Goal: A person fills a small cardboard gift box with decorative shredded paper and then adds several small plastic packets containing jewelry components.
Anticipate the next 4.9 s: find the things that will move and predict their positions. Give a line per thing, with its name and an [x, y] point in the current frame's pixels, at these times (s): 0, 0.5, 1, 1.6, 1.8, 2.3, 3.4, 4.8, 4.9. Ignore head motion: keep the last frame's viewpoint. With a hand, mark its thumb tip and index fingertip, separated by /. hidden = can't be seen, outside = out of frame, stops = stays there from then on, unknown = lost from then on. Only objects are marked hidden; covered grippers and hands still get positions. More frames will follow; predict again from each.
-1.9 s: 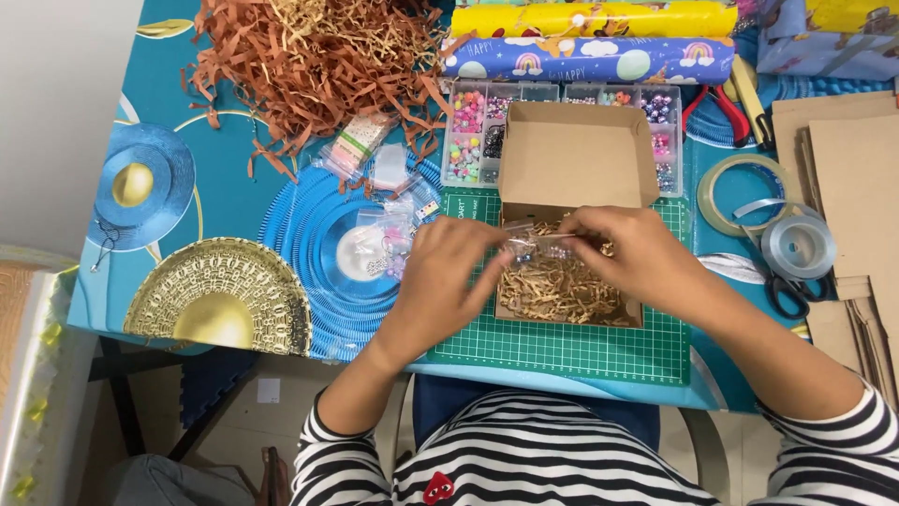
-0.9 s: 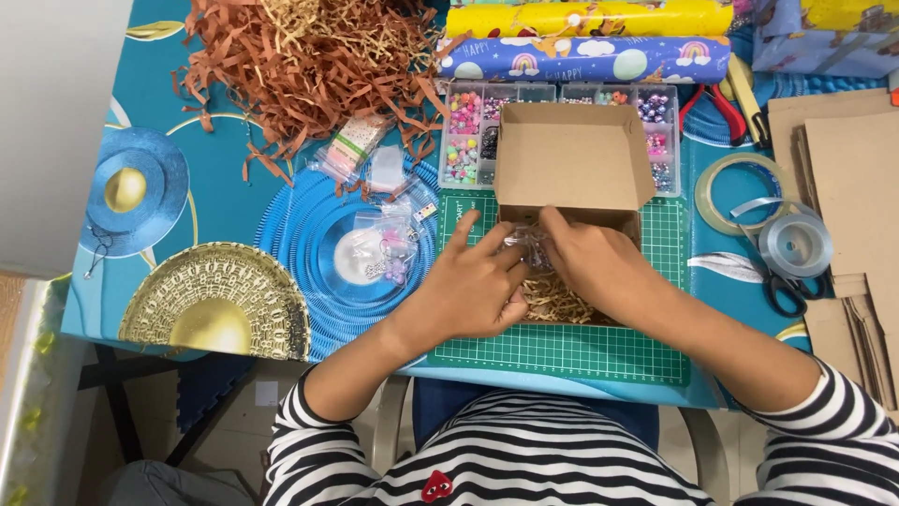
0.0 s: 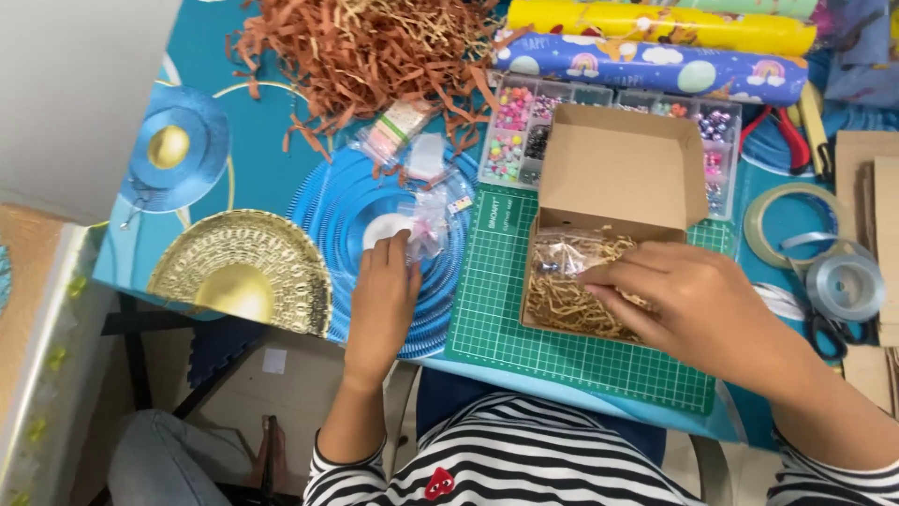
clear packet of lilac beads: [424, 236] [526, 279] [580, 248] [602, 271] [596, 265] [602, 262] [599, 266] hidden hidden
clear packet of silver findings: [397, 242] [397, 242] [397, 242] [397, 242] [397, 242] [397, 242] [397, 242] [543, 257] [572, 261]
clear packet of small metal charms: [434, 225] [434, 225] [434, 225] [434, 225] [434, 225] [434, 225] [434, 225] [528, 252] [551, 250]
left hand: [415, 266]/[410, 234] [520, 287]/[516, 257] [593, 255]/[588, 224] [534, 222]/[557, 214] [525, 229]/[560, 217] [560, 238]/[579, 209] [541, 228]/[555, 210] [536, 277]/[531, 238] [567, 280]/[571, 239]
right hand: [595, 299]/[583, 283] [548, 319]/[543, 257] [606, 229]/[614, 217] [610, 275]/[614, 269] [627, 258]/[612, 249] [612, 234]/[617, 224] [652, 237]/[643, 243] [568, 287]/[575, 237] [578, 264]/[576, 243]

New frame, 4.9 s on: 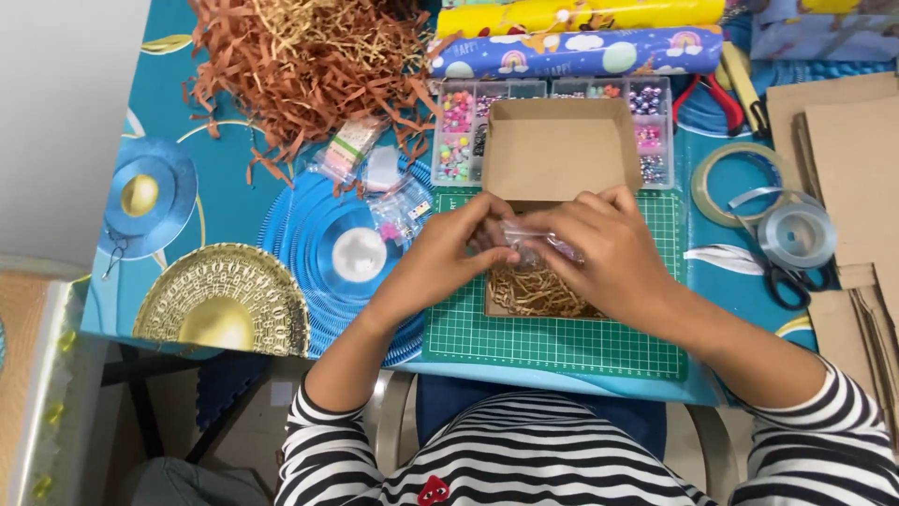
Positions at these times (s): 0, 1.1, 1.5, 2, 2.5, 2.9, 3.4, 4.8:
clear packet of silver findings: [525, 243] [513, 285] [510, 287] [522, 289] stops
clear packet of small metal charms: [500, 235] [485, 207] [503, 228] [516, 236] [527, 240] stops
left hand: [520, 262]/[517, 222] [473, 209]/[473, 198] [483, 214]/[484, 207] [519, 245]/[515, 232] [511, 296]/[507, 280] [507, 302]/[488, 284] [396, 171]/[392, 157] [369, 199]/[375, 186]
right hand: [527, 244]/[521, 224] [521, 285]/[523, 276] [541, 294]/[536, 300] [537, 240]/[526, 226] [559, 286]/[551, 257] [558, 297]/[545, 253] [557, 290]/[571, 251] [560, 311]/[561, 277]

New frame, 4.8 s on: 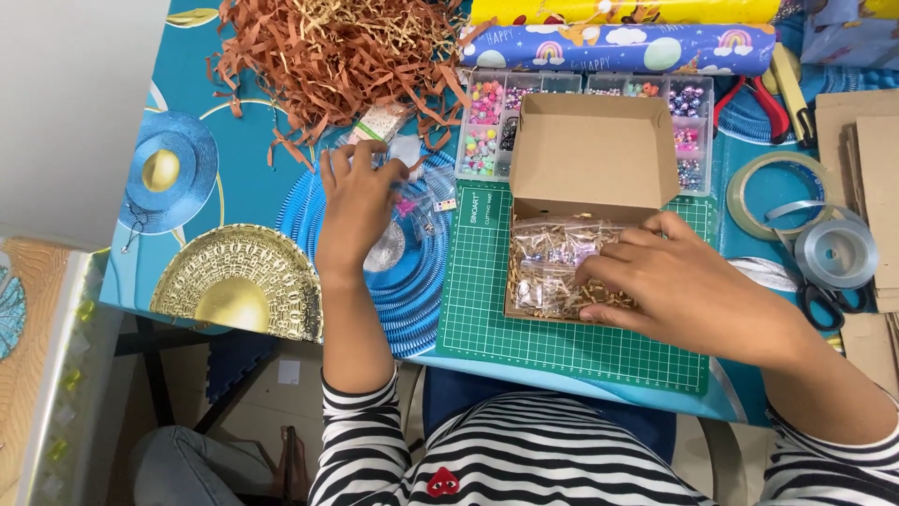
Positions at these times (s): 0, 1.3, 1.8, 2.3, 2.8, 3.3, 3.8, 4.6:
small cardboard gift box: [587, 211] [587, 211] [587, 211] [587, 211] [587, 211] [580, 232] [579, 233] [583, 226]
clear packet of silver findings: [539, 291] [539, 291] [539, 291] [539, 291] [539, 291] [555, 310] [550, 308] [537, 304]
clear packet of bright pink beads: [406, 205] [562, 224] [554, 224] [594, 260] [592, 302] [589, 320] [583, 321] hidden
left hand: [392, 193]/[400, 180] [571, 234]/[561, 211] [562, 239]/[551, 217] [575, 265]/[569, 254] [555, 243]/[557, 237] [550, 332]/[537, 313] [544, 326]/[521, 310] [428, 236]/[429, 194]
right hand: [585, 323]/[587, 287] [583, 247]/[580, 226] [575, 252]/[578, 212] [626, 257]/[605, 248] [605, 279]/[595, 267] [601, 315]/[587, 289] [596, 318]/[583, 290] [564, 341]/[577, 333]

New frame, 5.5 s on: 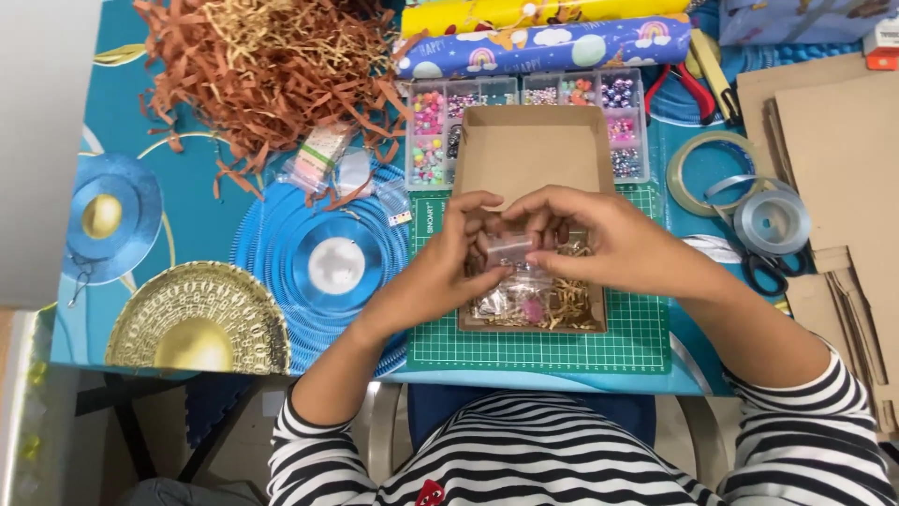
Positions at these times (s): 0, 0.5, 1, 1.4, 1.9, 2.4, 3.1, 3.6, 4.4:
clear packet of small silver pieces: [511, 253] [531, 257] [525, 261] [526, 267] [528, 271] hidden hidden hidden hidden
clear packet of white letter beads: [395, 207] [395, 207] [395, 207] [395, 207] [395, 207] [395, 207] [453, 234] [510, 260] [508, 287]
left hand: [502, 272]/[493, 203] [527, 322]/[517, 310] [522, 333]/[510, 311] [523, 331]/[519, 300] [525, 341]/[512, 307] [393, 215]/[383, 197] [398, 240]/[404, 234] [512, 261]/[510, 220] [487, 272]/[500, 267]
right hand: [530, 262]/[507, 219] [571, 292]/[557, 282] [560, 284]/[549, 278] [550, 308]/[554, 309] [561, 272]/[554, 268] [560, 300]/[560, 283] [551, 295]/[553, 265] [547, 262]/[533, 254] [536, 285]/[532, 271]

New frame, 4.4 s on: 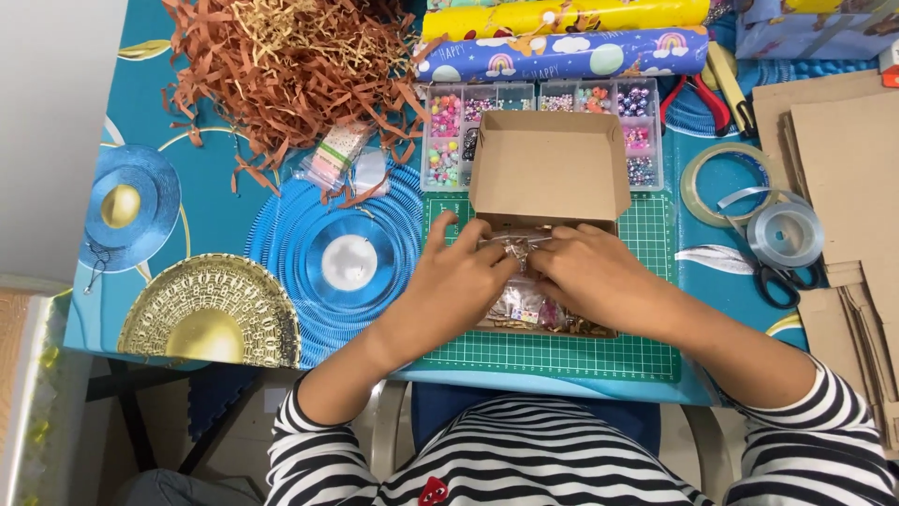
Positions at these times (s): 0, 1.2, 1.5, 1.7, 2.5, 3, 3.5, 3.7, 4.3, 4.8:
clear packet of white letter beads: [517, 288] [508, 302] [507, 302] [513, 304] stops
left hand: [497, 272]/[510, 268] [481, 265]/[501, 258] [482, 265]/[495, 266] [486, 266]/[506, 257] [527, 307]/[507, 300] [455, 199]/[437, 173] [500, 245]/[472, 177] [486, 246]/[473, 178] [484, 243]/[476, 177] [494, 241]/[478, 183]
right hand: [544, 287]/[541, 273] [529, 284]/[528, 281] [525, 284]/[526, 279] [546, 255]/[542, 257] [559, 299]/[556, 295] [603, 204]/[632, 190] [569, 292]/[561, 283] [581, 302]/[562, 285] [567, 309]/[542, 294] [543, 312]/[525, 305]

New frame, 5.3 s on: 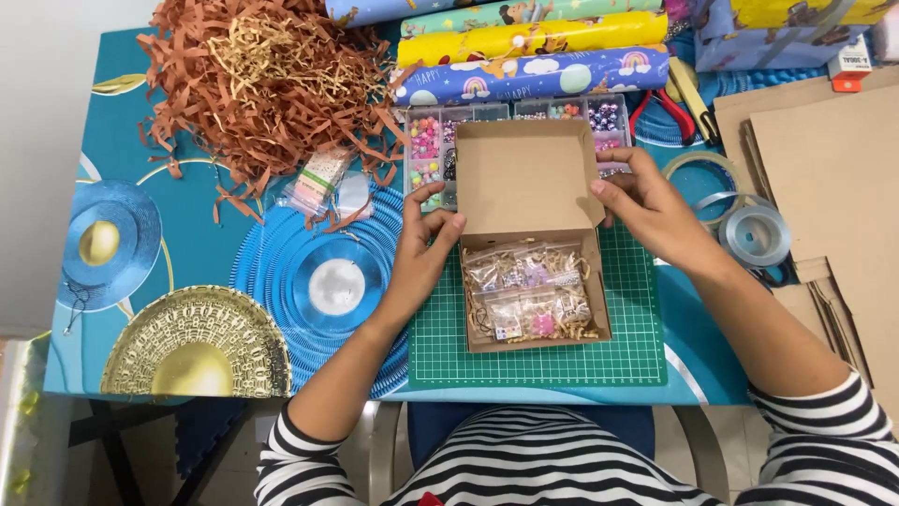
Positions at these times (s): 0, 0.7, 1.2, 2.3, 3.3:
small cardboard gift box: [530, 236] [534, 276] [534, 276] [529, 274] [525, 277]
left hand: [455, 218]/[443, 184] [452, 254]/[466, 240] [437, 272]/[470, 253] [472, 337]/[484, 296] [518, 327]/[516, 261]
right hand: [598, 188]/[597, 155] [601, 262]/[581, 244] [595, 266]/[581, 254] [587, 328]/[572, 287] [540, 338]/[523, 271]

